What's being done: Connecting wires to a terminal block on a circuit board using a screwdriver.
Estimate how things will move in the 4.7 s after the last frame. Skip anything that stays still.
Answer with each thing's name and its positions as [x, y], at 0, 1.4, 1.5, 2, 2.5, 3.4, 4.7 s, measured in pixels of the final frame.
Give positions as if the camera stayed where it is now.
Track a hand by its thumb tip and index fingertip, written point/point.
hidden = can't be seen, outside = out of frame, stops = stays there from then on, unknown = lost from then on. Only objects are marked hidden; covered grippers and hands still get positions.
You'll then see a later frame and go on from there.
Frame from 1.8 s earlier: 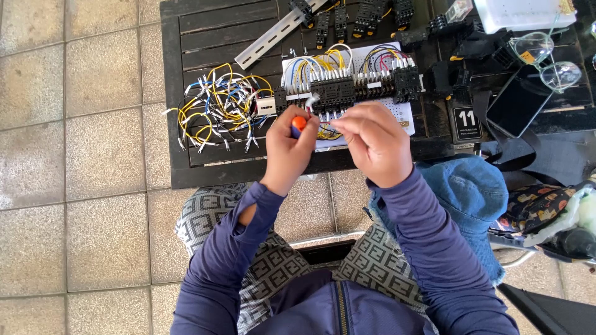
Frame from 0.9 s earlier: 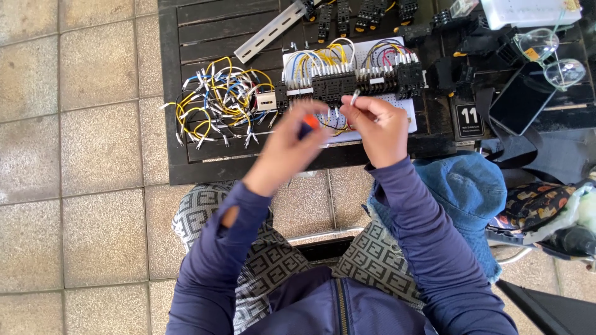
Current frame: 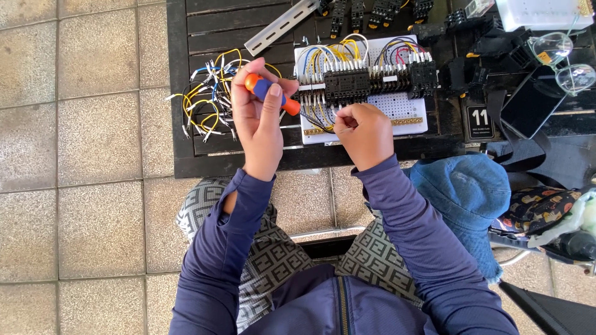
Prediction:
orange and blue screwdriver: [286, 103] [286, 106] [286, 106] [286, 106] [284, 105] [279, 104] [325, 71]
red wire with white ends: [343, 121] [331, 127] [330, 128] [329, 129] [328, 129] [330, 127] [339, 123]
left hand: [273, 87]/[261, 64] [277, 90]/[265, 67] [276, 89]/[265, 68] [276, 89]/[265, 67] [274, 89]/[262, 66] [268, 87]/[254, 64] [337, 66]/[332, 41]
right hand: [343, 119]/[340, 120] [338, 120]/[335, 128] [337, 119]/[336, 128] [332, 117]/[332, 127] [338, 122]/[335, 129] [339, 119]/[335, 131] [337, 117]/[333, 117]

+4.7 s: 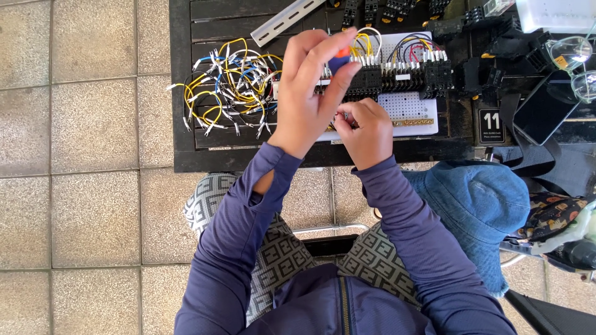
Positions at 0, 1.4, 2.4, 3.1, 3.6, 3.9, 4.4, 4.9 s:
orange and blue screwdriver: [339, 67] [348, 78] [347, 81] [345, 68] [345, 67] [348, 69] [370, 82] [380, 90]
red wire with white ends: [346, 120] [341, 114] [341, 115] [340, 123] [364, 108] [361, 112] [354, 124] [364, 122]
left hand: [352, 62]/[349, 34] [339, 68]/[358, 31] [333, 70]/[359, 30] [350, 64]/[362, 31] [353, 62]/[365, 32] [355, 67]/[369, 35] [374, 76]/[393, 50] [386, 87]/[400, 65]
right hand: [345, 114]/[341, 114] [344, 115]/[342, 115] [345, 116]/[344, 116] [331, 126]/[337, 124] [385, 93]/[381, 92] [377, 97]/[383, 97] [362, 114]/[363, 121] [377, 105]/[383, 122]

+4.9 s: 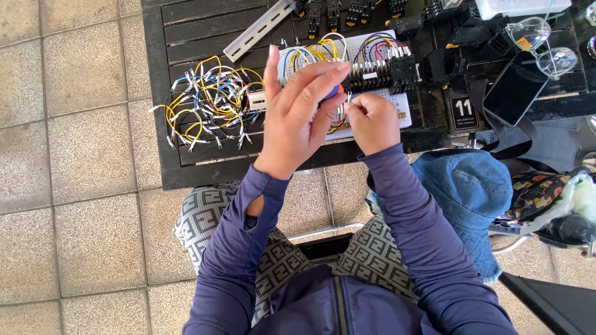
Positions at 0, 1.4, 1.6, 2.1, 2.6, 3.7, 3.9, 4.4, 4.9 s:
orange and blue screwdriver: [333, 92] hidden hidden hidden hidden [368, 74] [378, 52] [374, 52] [328, 12]
left hand: [340, 89]/[345, 67] [393, 48]/[368, 34] [381, 53]/[376, 41] [395, 59]/outside [373, 62]/outside [387, 61]/[402, 13] [374, 49]/[398, 7] [363, 60]/[395, 8] [343, 19]/outside
right hand: [348, 105]/[355, 121] [355, 111]/[368, 113] [353, 112]/[367, 115] [350, 108]/[369, 115] [359, 108]/[371, 115] [348, 109]/[354, 103] [354, 109]/[356, 116] [353, 109]/[355, 113] [315, 146]/[325, 120]

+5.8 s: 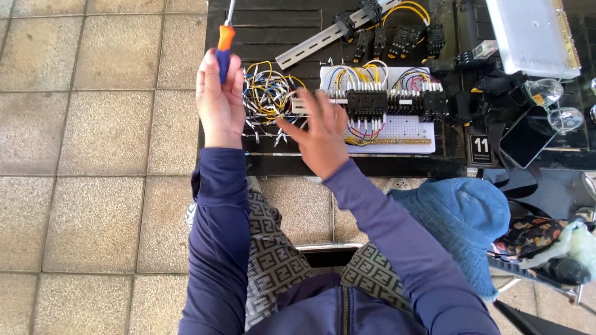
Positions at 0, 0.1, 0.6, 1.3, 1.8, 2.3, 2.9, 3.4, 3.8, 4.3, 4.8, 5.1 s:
orange and blue screwdriver: [225, 39] [226, 36] [239, 42] [220, 37] [214, 39] [222, 44] [286, 54] [281, 60] [280, 64] [308, 80] stops
black wire with white ends: hidden hidden hidden hidden [277, 108] [290, 93] [357, 135] stops
left hand: [209, 60]/[213, 53] [210, 58]/[216, 52] [222, 60]/[227, 57] [205, 59]/[208, 52] [199, 59]/[204, 55] [206, 63]/[215, 56] [271, 72]/[266, 62] [261, 76]/[258, 67] [261, 79]/[255, 69] [289, 83]/[274, 73] [285, 84]/[271, 75] [284, 85]/[269, 75]
right hand: [308, 130]/[276, 118] [296, 132]/[277, 128] [286, 126]/[288, 131] [284, 118]/[288, 124] [276, 105]/[284, 109] [292, 95]/[297, 97] [358, 133]/[358, 138] [356, 127]/[355, 133] stops

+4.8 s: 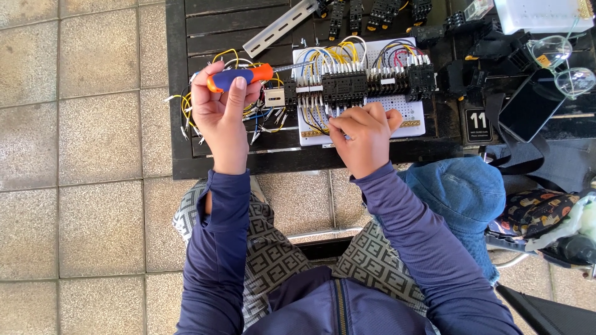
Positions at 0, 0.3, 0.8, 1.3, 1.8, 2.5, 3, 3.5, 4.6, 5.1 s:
orange and blue screwdriver: [262, 73] [260, 73] [260, 73] [264, 77] [266, 81] [305, 80] [323, 67] [333, 64] [324, 71] [333, 69]
left hand: [239, 80]/[222, 71] [237, 81]/[220, 72] [237, 80]/[221, 70] [241, 81]/[218, 66] [247, 82]/[222, 67] [299, 79]/[281, 49] [323, 67]/[313, 31] [337, 63]/[344, 31] [339, 64]/[345, 40] [339, 64]/[348, 34]
right hand: [328, 120]/[331, 126] [329, 120]/[331, 126] [331, 121]/[333, 125] [328, 119]/[330, 123] [330, 119]/[331, 124] [332, 115]/[331, 108] [330, 114]/[328, 115] [332, 116]/[330, 122] [331, 116]/[328, 115] [333, 118]/[332, 117]

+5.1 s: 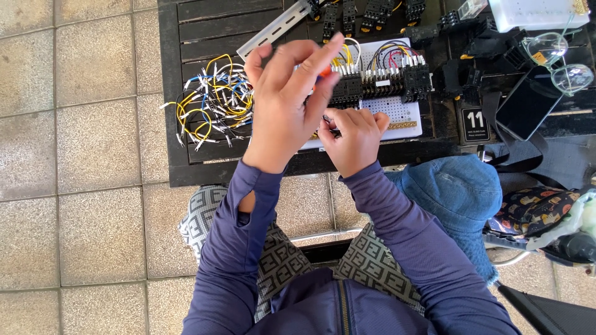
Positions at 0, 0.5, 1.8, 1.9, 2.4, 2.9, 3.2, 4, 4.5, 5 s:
orange and blue screwdriver: [324, 73] [334, 67] [325, 79] [324, 77] [324, 78] [323, 71] [324, 73] [355, 84] hidden hidden
black wire with white ends: [331, 127] [332, 128] [351, 130] [350, 131] [350, 129] [349, 129] [348, 129] [353, 126] hidden hidden
left hand: [330, 69]/[338, 39] [328, 66]/[338, 40] [345, 79]/[347, 51] [337, 72]/[342, 52] [340, 75]/[339, 45] [324, 70]/[339, 40] [328, 72]/[344, 46] [356, 80]/[368, 57] [399, 79]/[420, 64] [391, 54]/[380, 50]
right hand: [329, 120]/[327, 120] [328, 119]/[326, 118] [368, 120]/[371, 119] [371, 110]/[374, 109] [368, 99]/[370, 81] [368, 96]/[368, 84] [364, 97]/[366, 83] [363, 107]/[365, 100] [374, 107]/[385, 123] [365, 110]/[368, 110]

